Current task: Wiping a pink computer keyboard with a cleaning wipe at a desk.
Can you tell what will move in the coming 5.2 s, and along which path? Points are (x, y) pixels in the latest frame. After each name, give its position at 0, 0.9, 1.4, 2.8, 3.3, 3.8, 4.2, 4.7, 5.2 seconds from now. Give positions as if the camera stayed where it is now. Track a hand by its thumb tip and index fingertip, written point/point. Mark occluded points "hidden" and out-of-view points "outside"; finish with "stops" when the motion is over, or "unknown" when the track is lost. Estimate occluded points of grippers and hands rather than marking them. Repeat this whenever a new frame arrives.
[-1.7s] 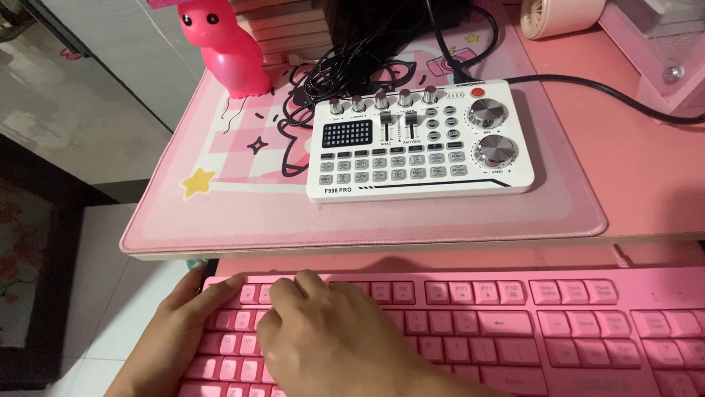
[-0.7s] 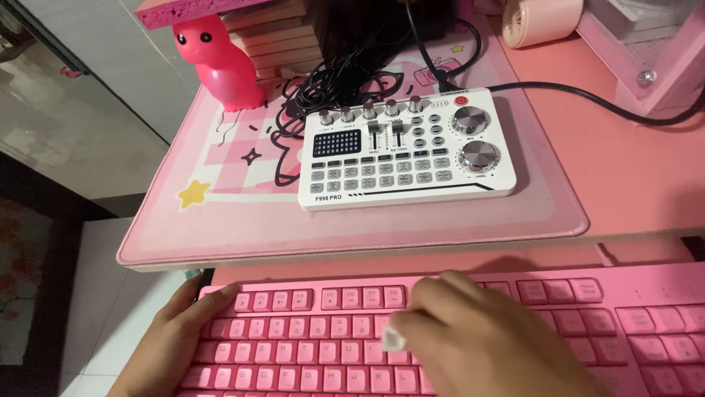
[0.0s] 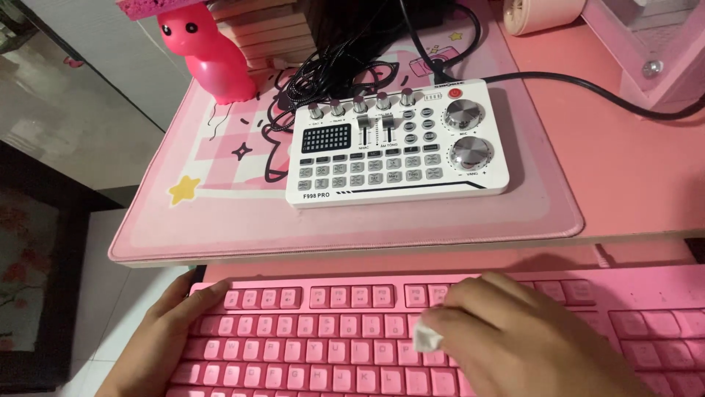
crumpled white cleaning wipe: (426, 337) (439, 335) (428, 338) (539, 333) (537, 332) (582, 326) (620, 322) (645, 326) (609, 335)
left hand: (220, 283)/(221, 272) (219, 282)/(219, 273) (219, 281)/(218, 275) (216, 284)/(215, 275) (217, 286)/(211, 283) (218, 284)/(217, 277) (218, 283)/(213, 278) (219, 282)/(217, 277) (220, 282)/(222, 273)
right hand: (455, 362)/(435, 328) (473, 353)/(448, 317) (458, 361)/(433, 323) (564, 342)/(545, 304) (563, 343)/(543, 305) (606, 333)/(588, 302) (641, 327)/(615, 301) (667, 327)/(646, 297) (635, 339)/(605, 307)

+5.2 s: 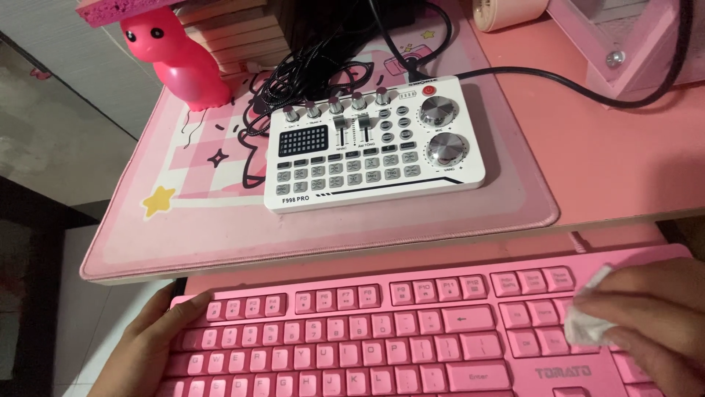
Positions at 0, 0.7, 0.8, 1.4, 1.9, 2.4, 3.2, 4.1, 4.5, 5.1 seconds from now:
crumpled white cleaning wipe: (586, 324) (474, 339) (483, 341) (310, 377) (319, 324) (275, 347) (318, 345) (313, 336) (347, 342) (384, 351)
right hand: (610, 327)/(581, 297) (497, 346)/(481, 319) (499, 345)/(485, 319) outside/(313, 372) outside outside outside outside/(236, 395) outside/(261, 396) outside/(287, 388)

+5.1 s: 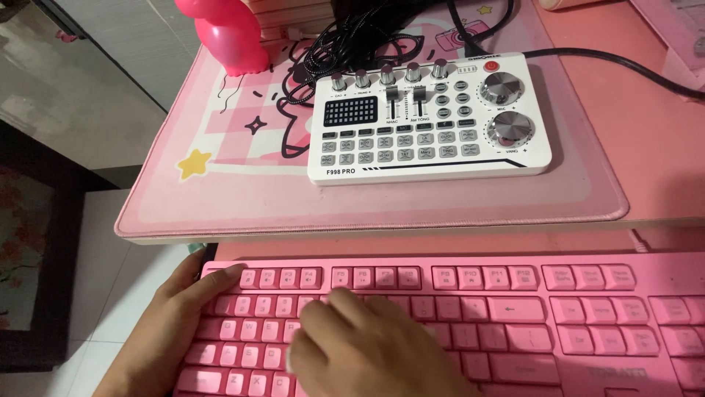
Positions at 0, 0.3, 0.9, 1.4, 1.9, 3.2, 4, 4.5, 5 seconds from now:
crumpled white cleaning wipe: (430, 332) (445, 339) (344, 357) (384, 357) (361, 353) (449, 359) (495, 362) (514, 363) (497, 364)
right hand: (310, 381)/(328, 360) (320, 374)/(341, 363) (353, 380)/(358, 355) (401, 379)/(399, 355) (391, 373)/(387, 346) (475, 381)/(457, 348) (533, 379)/(502, 354) (553, 369)/(518, 348) (537, 373)/(507, 347)

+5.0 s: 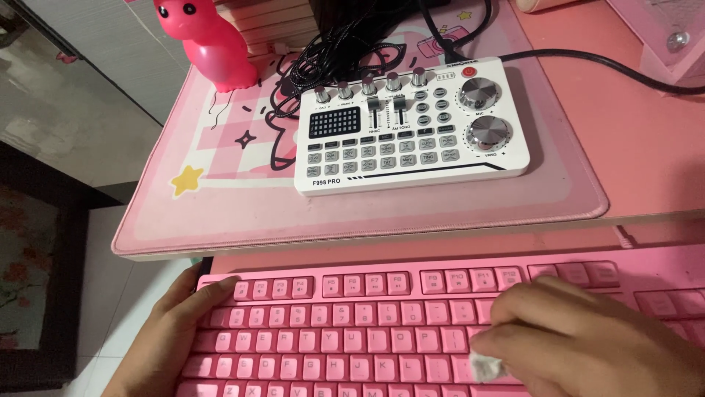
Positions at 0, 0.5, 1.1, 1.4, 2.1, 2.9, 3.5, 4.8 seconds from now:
crumpled white cleaning wipe: (486, 366) (585, 364) (611, 355) (512, 363) (435, 347) (377, 308) (336, 301) (354, 299)
left hand: (227, 281)/(228, 265) (227, 282)/(229, 267) (225, 281)/(225, 267) (226, 281)/(226, 268) (226, 282)/(225, 271) (228, 281)/(228, 267) (227, 281)/(226, 265) (304, 319)/(290, 268)
right hand: (525, 373)/(494, 348) (587, 355)/(577, 332) (630, 352)/(604, 327) (538, 363)/(523, 338) (458, 370)/(441, 326) (403, 326)/(387, 288) (365, 321)/(349, 294) (383, 311)/(361, 286)

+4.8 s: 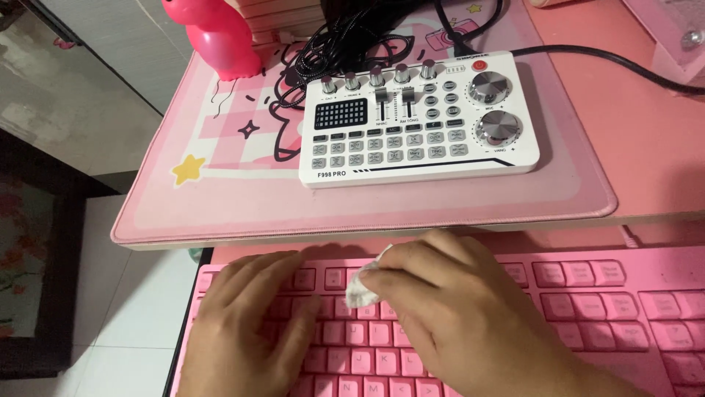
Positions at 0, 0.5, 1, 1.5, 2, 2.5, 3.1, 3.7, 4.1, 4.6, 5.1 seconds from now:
crumpled white cleaning wipe: (361, 289) (366, 306) (381, 288) (378, 314) (382, 329) (366, 375) (378, 334) (356, 324) (350, 322) (354, 316) (355, 299)
left hand: (308, 308)/(295, 257) (329, 286)/(316, 253) (332, 284)/(320, 258) (336, 285)/(322, 256) (338, 284)/(323, 257) (340, 287)/(324, 254) (338, 288)/(328, 256) (339, 290)/(328, 265) (335, 293)/(326, 264) stops
right hand: (390, 302)/(369, 276) (396, 321)/(376, 292) (408, 308)/(388, 285) (408, 331)/(390, 301) (405, 348)/(392, 314) (384, 389)/(387, 365) (396, 355)/(384, 322) (376, 345)/(366, 316) (365, 333)/(358, 310) (371, 323)/(360, 297) (375, 304)/(364, 281)

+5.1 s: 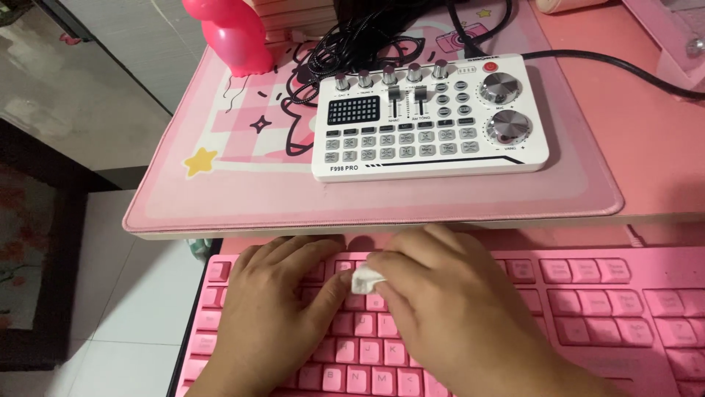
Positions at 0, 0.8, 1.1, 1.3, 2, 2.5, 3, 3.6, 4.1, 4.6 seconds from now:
crumpled white cleaning wipe: (366, 280) (396, 274) (366, 274) (385, 273) (381, 277) (363, 277) (381, 276) (376, 301) (366, 278) hidden
left hand: (343, 278)/(337, 248) (349, 276)/(339, 249) (345, 278)/(338, 247) (349, 277)/(339, 249) (348, 276)/(339, 248) (343, 277)/(338, 246) (331, 268)/(338, 245) (328, 270)/(337, 245) (329, 270)/(337, 245) (318, 273)/(328, 246)
right hand: (384, 285)/(374, 262) (403, 285)/(394, 257) (388, 283)/(374, 256) (399, 282)/(390, 254) (401, 284)/(389, 256) (385, 284)/(367, 255) (400, 285)/(388, 259) (409, 315)/(387, 283) (390, 286)/(373, 261) (348, 280)/(349, 277)

